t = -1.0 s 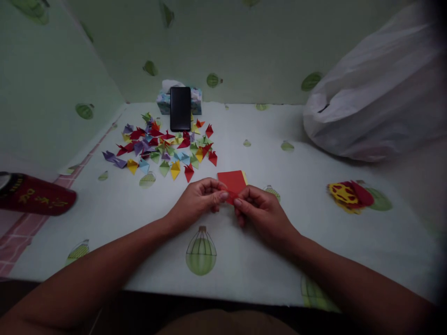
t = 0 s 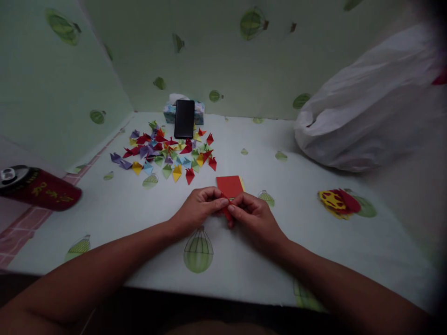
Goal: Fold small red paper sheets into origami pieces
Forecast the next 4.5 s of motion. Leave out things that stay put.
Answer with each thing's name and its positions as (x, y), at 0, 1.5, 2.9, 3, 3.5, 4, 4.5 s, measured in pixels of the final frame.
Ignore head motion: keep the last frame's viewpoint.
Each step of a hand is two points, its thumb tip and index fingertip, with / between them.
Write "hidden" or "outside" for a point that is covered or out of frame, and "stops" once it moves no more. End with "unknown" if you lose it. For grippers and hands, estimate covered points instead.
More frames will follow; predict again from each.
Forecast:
left hand: (232, 200)/(224, 206) (231, 199)/(221, 194) (231, 207)/(228, 201) (231, 206)/(228, 202) (229, 202)/(225, 199) (231, 204)/(226, 202) (231, 206)/(225, 205)

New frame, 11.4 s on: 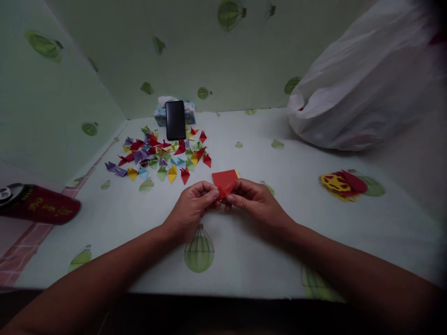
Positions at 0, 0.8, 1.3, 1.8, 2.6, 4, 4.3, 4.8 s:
partly folded red origami paper: (223, 192) (228, 194) (229, 197) (225, 199) (226, 201) (227, 196) stops
left hand: (222, 190)/(217, 194) (232, 203)/(223, 200) (232, 203)/(227, 206) (222, 198)/(222, 203) (223, 200)/(223, 199) (226, 200)/(223, 198) (226, 201)/(221, 201) (227, 203)/(222, 202)
right hand: (225, 198)/(226, 201) (228, 195)/(232, 205) (227, 198)/(233, 209) (228, 198)/(231, 210) (230, 199)/(229, 199) (230, 195)/(232, 201) (226, 199)/(233, 203) (228, 203)/(235, 208)

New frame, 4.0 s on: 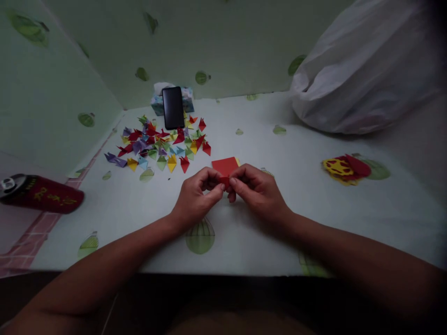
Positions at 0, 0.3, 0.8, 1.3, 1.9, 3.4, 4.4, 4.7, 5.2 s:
right hand: (228, 180)/(231, 186) (225, 184)/(232, 188) (227, 189)/(234, 193) (224, 189)/(228, 192) (226, 187)/(225, 193) (225, 185)/(226, 182) (226, 183)/(231, 187) (226, 183)/(232, 188) (224, 187)/(232, 192)

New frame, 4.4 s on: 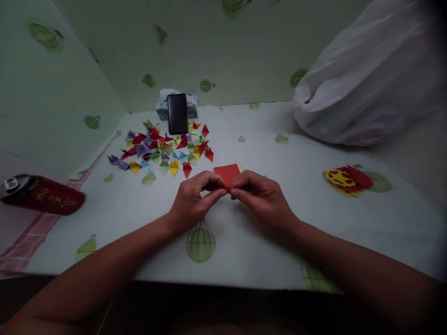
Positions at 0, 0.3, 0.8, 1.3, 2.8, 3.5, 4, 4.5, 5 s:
partly folded red origami paper: (228, 187) (228, 188) (228, 191) (227, 189) (228, 191) (228, 195) stops
right hand: (229, 190)/(234, 194) (229, 191)/(235, 195) (227, 195)/(235, 200) (227, 194)/(232, 202) (229, 187)/(230, 197) (227, 188)/(231, 200) (227, 189)/(231, 202) (226, 191)/(232, 203) (230, 190)/(235, 201)

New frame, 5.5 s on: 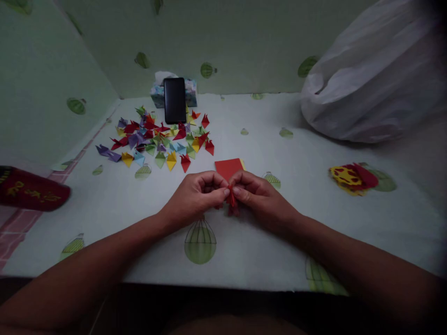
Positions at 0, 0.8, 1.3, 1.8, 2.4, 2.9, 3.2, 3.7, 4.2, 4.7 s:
partly folded red origami paper: (232, 196) (231, 185) (232, 186) (233, 186) (231, 187) (232, 188) (231, 191) stops
left hand: (233, 193)/(228, 195) (228, 186)/(223, 187) (235, 192)/(228, 185) (233, 189)/(230, 188) (232, 190)/(228, 187) (234, 191)/(228, 186) (235, 191)/(228, 188) (232, 193)/(226, 192) (233, 192)/(230, 188) (230, 193)/(227, 191)
right hand: (231, 189)/(235, 195) (231, 194)/(235, 183) (237, 191)/(233, 195) (238, 189)/(235, 197) (235, 190)/(234, 197) (237, 191)/(240, 200) (237, 191)/(240, 201) (235, 193)/(237, 205) (235, 194)/(234, 204) (234, 193)/(233, 202)

